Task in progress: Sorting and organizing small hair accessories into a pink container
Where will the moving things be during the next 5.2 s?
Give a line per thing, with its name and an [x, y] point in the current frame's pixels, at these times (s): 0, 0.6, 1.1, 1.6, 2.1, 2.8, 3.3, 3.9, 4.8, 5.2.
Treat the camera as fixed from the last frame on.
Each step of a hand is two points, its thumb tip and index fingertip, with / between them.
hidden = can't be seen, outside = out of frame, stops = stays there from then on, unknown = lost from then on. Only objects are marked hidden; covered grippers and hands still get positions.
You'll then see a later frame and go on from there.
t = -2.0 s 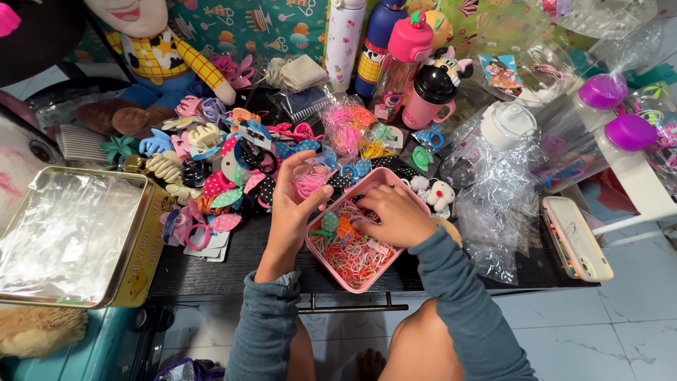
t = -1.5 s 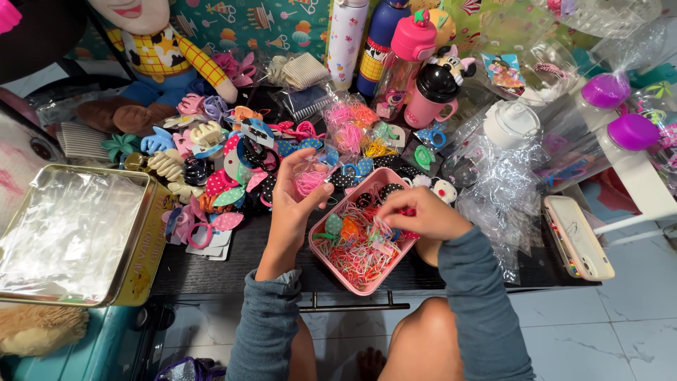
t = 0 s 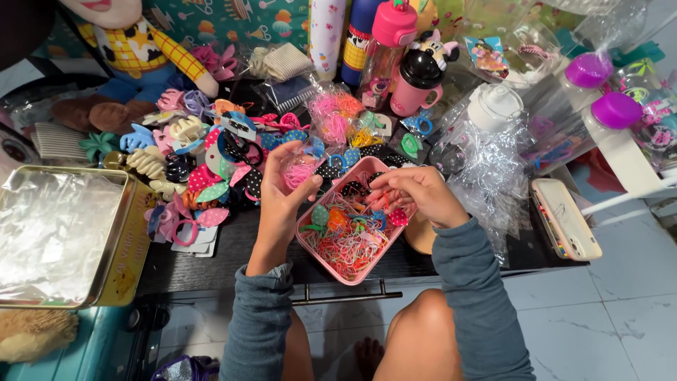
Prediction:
small pink rubber band: hidden hidden hidden hidden hidden hidden [353, 232] [362, 203] hidden hidden
left hand: [320, 177]/[296, 143] [320, 177]/[296, 143] [320, 178]/[295, 144] [322, 177]/[298, 144] [326, 181]/[300, 145] [327, 182]/[301, 146] [329, 182]/[304, 145] [317, 180]/[312, 148] [312, 173]/[294, 143] [308, 173]/[297, 144]
right hand: [390, 184]/[372, 185] [353, 265]/[344, 236] [362, 215]/[358, 208] [382, 206]/[375, 199] [353, 256]/[354, 247] [346, 267]/[348, 256] [353, 232]/[353, 228] [366, 198]/[365, 192] [359, 238]/[357, 238] [356, 261]/[358, 252]

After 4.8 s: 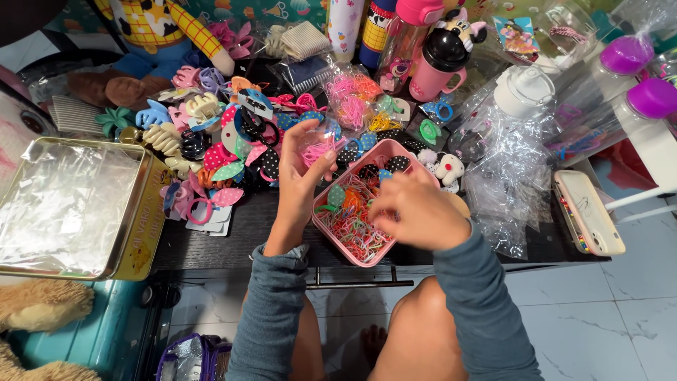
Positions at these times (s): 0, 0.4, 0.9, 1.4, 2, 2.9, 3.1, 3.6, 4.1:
small clear bag of pink rubber bands: [319, 150] [321, 151] [323, 151] [323, 151] [346, 162] [326, 151] stops
small pink rubber band: hidden hidden [366, 206] [367, 202] [381, 147] hidden hidden hidden hidden
left hand: [334, 153]/[315, 123] [329, 153]/[318, 124] [332, 153]/[320, 125] [334, 154]/[322, 127] [362, 174]/[344, 132] [337, 155]/[318, 123] stops
right hand: [377, 223]/[375, 223] [371, 246]/[373, 238] [368, 215]/[366, 209] [369, 203]/[361, 199] [389, 138]/[391, 140] [357, 225]/[358, 219] [372, 209]/[372, 207] [362, 215]/[364, 211] [377, 198]/[370, 194]

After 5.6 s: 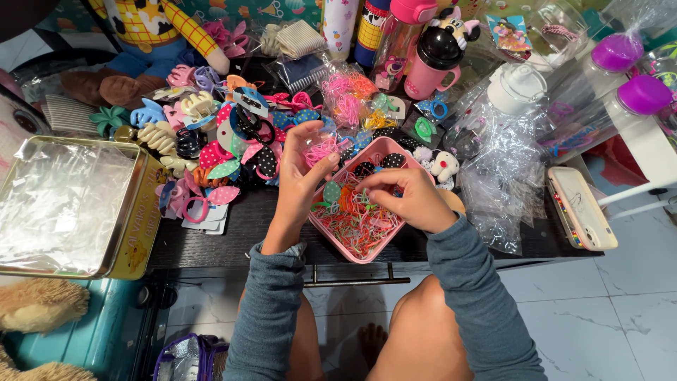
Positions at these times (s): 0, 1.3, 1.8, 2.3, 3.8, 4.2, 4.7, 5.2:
small clear bag of pink rubber bands: [320, 149] [320, 148] [316, 146] [317, 146] [341, 159] stops
small pink rubber band: hidden hidden hidden hidden [368, 194] [364, 182] [362, 181] [404, 145]
left hand: [334, 154]/[315, 123] [317, 152]/[318, 125] [311, 150]/[312, 123] [313, 150]/[312, 123] [357, 180]/[342, 131] [360, 180]/[344, 128] [359, 177]/[342, 128] [352, 167]/[335, 129]
right hand: [369, 193]/[358, 186] [347, 221]/[346, 210] [370, 203]/[367, 202] [336, 232]/[331, 215] [373, 199]/[369, 196] [372, 184]/[365, 181] [366, 187]/[363, 182] [412, 145]/[410, 145]

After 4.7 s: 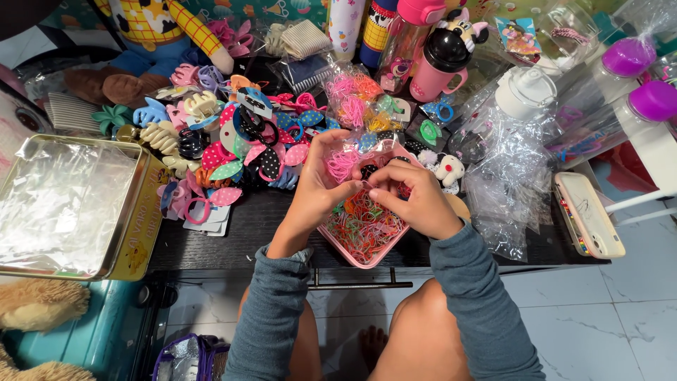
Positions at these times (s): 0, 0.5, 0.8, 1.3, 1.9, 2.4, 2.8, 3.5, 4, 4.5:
small clear bag of pink rubber bands: [345, 162] [344, 159] [354, 167] [337, 158] [326, 152] stops
bunch of green, orange and white bow hair ties: [350, 206] [350, 206] [350, 206] [350, 206] [350, 206] [337, 197] [355, 200] [383, 192] [377, 189] [377, 189]
small pink rubber band: [367, 186] [410, 151] [393, 153] hidden hidden hidden hidden hidden hidden hidden
left hand: [363, 182]/[347, 132] [356, 172]/[340, 133] [366, 184]/[353, 139] [357, 166]/[337, 129] [345, 158]/[316, 125] stops
right hand: [371, 192]/[368, 187] [419, 151]/[417, 151] [401, 152]/[398, 154] [420, 158]/[404, 154] [344, 246]/[331, 216] [358, 244]/[345, 216] [372, 218]/[361, 194] [418, 189]/[388, 171] [442, 195]/[431, 194] [426, 248]/[434, 252]

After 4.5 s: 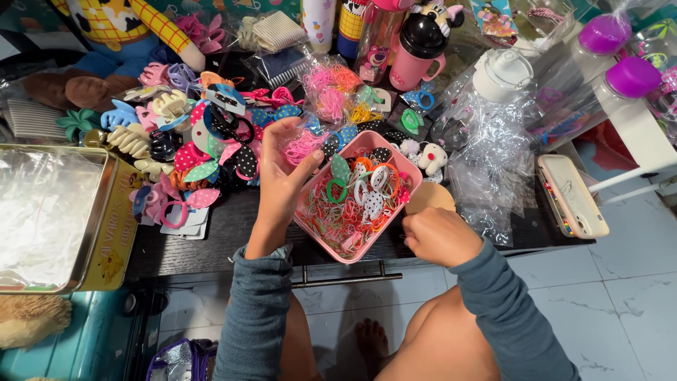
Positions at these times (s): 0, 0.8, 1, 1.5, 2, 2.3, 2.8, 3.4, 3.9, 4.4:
bunch of green, orange and white bow hair ties: [360, 183] [360, 183] [360, 183] [360, 183] [358, 172] [362, 171] [367, 171] [360, 166] [345, 162] [345, 162]
pale pink rubber band: [407, 239] [383, 213] hidden hidden hidden hidden hidden hidden hidden hidden
right hand: [410, 238]/[419, 241] [377, 216]/[392, 214] [385, 195]/[393, 197] [359, 227]/[355, 234] [337, 240]/[326, 206] [337, 213]/[332, 208] [383, 184]/[372, 174] [383, 166]/[372, 165] [347, 189]/[342, 184] [346, 184]/[342, 183]

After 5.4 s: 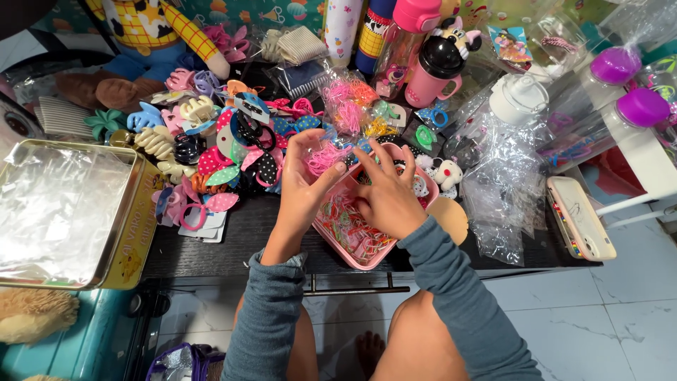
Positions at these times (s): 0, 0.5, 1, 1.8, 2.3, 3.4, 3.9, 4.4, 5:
small clear bag of pink rubber bands: [326, 158] [335, 162] [340, 165] [332, 162] [336, 163] [337, 163] [348, 172] [337, 160] [317, 156]
small pink rubber band: hidden [366, 190] [362, 187] [358, 185] [365, 188] [362, 166] [370, 157] hidden hidden
left hand: [343, 162]/[317, 128] [349, 174]/[326, 133] [356, 182]/[337, 138] [349, 175]/[328, 136] [351, 172]/[328, 133] [360, 172]/[327, 132] [369, 183]/[347, 140] [317, 152]/[330, 133] [302, 152]/[310, 132]
right hand: [362, 203]/[360, 199] [366, 197]/[371, 195] [364, 193]/[366, 195] [353, 201]/[358, 198] [368, 195]/[368, 194] [367, 161]/[366, 163] [374, 154]/[375, 154] [414, 145]/[396, 135] [344, 209]/[342, 202]

